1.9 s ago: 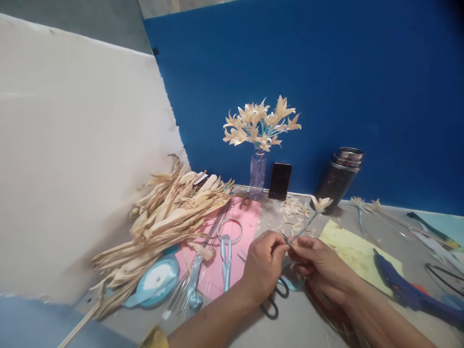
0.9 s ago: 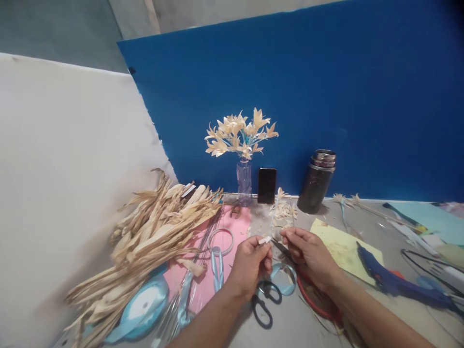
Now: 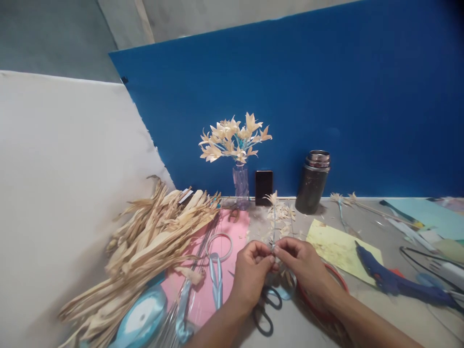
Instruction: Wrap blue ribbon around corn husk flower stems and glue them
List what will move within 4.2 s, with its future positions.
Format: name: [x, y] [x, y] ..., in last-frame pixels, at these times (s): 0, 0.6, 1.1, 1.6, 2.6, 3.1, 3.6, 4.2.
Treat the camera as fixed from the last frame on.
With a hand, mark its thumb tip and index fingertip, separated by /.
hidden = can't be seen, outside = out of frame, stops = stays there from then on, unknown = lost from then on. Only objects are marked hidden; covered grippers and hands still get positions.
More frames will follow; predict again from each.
corn husk flower with blue-wrapped stem: [274, 222] [267, 254] [260, 246] [227, 227] [241, 229] [253, 243] [257, 238] [279, 214]
left hand: [278, 257]/[270, 256] [259, 238]/[264, 245] [258, 237]/[265, 250] [235, 225]/[236, 230] [249, 232]/[251, 238] [256, 241]/[260, 251] [263, 244]/[267, 246] [283, 264]/[282, 260]
right hand: [273, 249]/[276, 259] [273, 259]/[274, 269] [271, 265]/[268, 275] [272, 264]/[274, 279] [278, 238]/[282, 258] [276, 244]/[289, 266] [273, 257]/[276, 266] [278, 241]/[286, 251]

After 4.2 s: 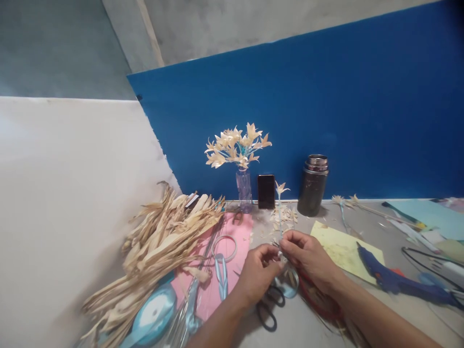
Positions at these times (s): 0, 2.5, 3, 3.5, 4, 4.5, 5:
corn husk flower with bare stem: [365, 208] [370, 190] [367, 190] [350, 177] [278, 222] [271, 235] [264, 238]
right hand: [280, 239]/[287, 250] [374, 200]/[376, 198] [367, 203]/[369, 202] [354, 192]/[360, 198] [279, 251]/[286, 256] [272, 257]/[279, 268] [284, 248]/[288, 253]

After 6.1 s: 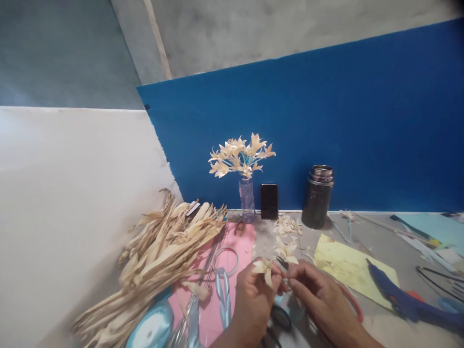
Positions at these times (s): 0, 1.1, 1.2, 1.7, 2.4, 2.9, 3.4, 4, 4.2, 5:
corn husk flower with bare stem: [268, 272] [271, 271] [267, 270] [255, 246] [237, 227] [259, 242] hidden hidden hidden hidden
light blue satin ribbon: [286, 309] [286, 309] [286, 309] [286, 309] [283, 310] [279, 298] [297, 309] [250, 297] [247, 298] [222, 285]
black-handled scissors: [276, 323] [276, 323] [276, 323] [276, 323] [276, 323] [276, 323] [276, 323] [276, 323] [265, 325] [288, 288]
left hand: [283, 273]/[281, 278] [284, 274]/[281, 278] [286, 275]/[283, 279] [269, 261]/[269, 265] [254, 247]/[254, 249] [276, 263]/[273, 266] [279, 290]/[281, 296] [240, 231]/[236, 233] [239, 226]/[234, 227] [227, 223]/[225, 224]
right hand: [288, 278]/[291, 287] [284, 280]/[289, 289] [284, 282]/[289, 289] [308, 258]/[312, 265] [301, 302]/[303, 309] [287, 296]/[291, 306] [304, 284]/[310, 294] [295, 289]/[295, 291] [282, 321]/[288, 322] [299, 284]/[292, 307]

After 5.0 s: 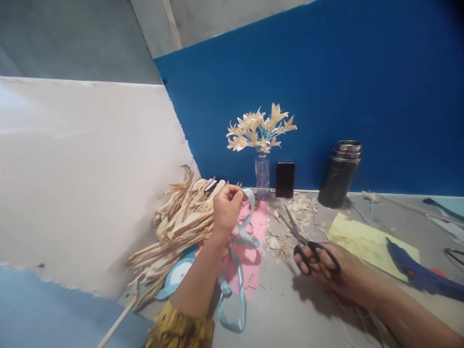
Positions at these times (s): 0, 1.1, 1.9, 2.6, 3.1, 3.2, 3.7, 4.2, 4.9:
light blue satin ribbon: [243, 237] [294, 255] [287, 250] [291, 256] [279, 256] [279, 255] [275, 258] [273, 258] [270, 259]
black-handled scissors: [304, 245] [305, 258] [304, 254] [308, 253] [304, 257] [304, 256] [302, 255] [303, 255] [297, 253]
left hand: [244, 193]/[242, 194] [277, 232]/[271, 237] [276, 232]/[275, 237] [291, 236]/[280, 231] [293, 238]/[278, 241] [292, 238]/[277, 240] [291, 243]/[276, 244] [288, 246]/[275, 245] [286, 239]/[278, 245]
right hand: [313, 247]/[303, 266] [292, 276]/[304, 278] [303, 281]/[306, 281] [312, 265]/[293, 281] [310, 275]/[288, 287] [310, 272]/[291, 284] [309, 262]/[308, 286] [318, 252]/[304, 287] [300, 265]/[303, 284]

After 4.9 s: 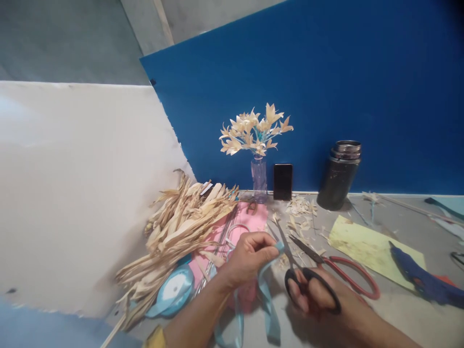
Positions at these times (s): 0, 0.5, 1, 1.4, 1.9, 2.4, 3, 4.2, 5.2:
light blue satin ribbon: [265, 287] [268, 285] [267, 278] [257, 255] [236, 256] [278, 250] [286, 257] [283, 267] [274, 252]
black-handled scissors: [296, 270] [297, 267] [299, 269] [311, 260] [279, 298] [282, 313] [294, 307] stops
left hand: [283, 250]/[276, 256] [284, 248]/[276, 256] [281, 249]/[273, 255] [250, 218]/[246, 223] [225, 201]/[225, 203] [284, 226]/[282, 233] [284, 235]/[283, 245] [287, 246]/[283, 253] [311, 234]/[314, 239]
right hand: [299, 281]/[303, 300] [299, 276]/[307, 298] [314, 273]/[306, 295] [298, 263]/[311, 277] [306, 318]/[292, 301] [314, 340]/[296, 315] [294, 265]/[304, 290] [310, 259]/[310, 268] [351, 228]/[350, 237]

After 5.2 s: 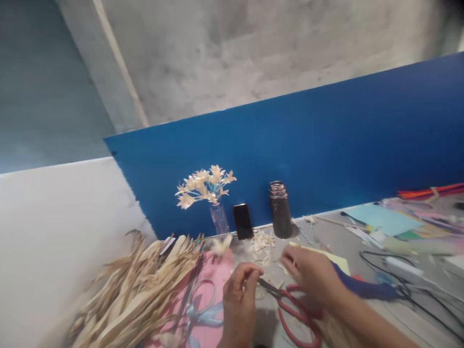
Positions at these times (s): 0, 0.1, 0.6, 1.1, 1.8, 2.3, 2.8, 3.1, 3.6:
corn husk flower with bare stem: [233, 255] [236, 250] [272, 273] hidden hidden [280, 244] [289, 247] stops
dark blue hot glue gun: [360, 287] [360, 287] [349, 279] [353, 279] [385, 223] [347, 248] [337, 265] [337, 263] [334, 261]
left hand: [255, 271]/[260, 275] [257, 270]/[260, 276] [282, 280]/[284, 293] [331, 276]/[331, 284] [331, 265]/[329, 279] [286, 272]/[290, 282] [285, 276]/[291, 288] stops
right hand: [287, 255]/[289, 264] [312, 239]/[314, 247] [369, 288]/[356, 284] [362, 283]/[349, 275] [381, 231]/[379, 238] [329, 262]/[328, 259] [316, 273]/[327, 278] [316, 269]/[325, 274] [316, 266]/[326, 273]

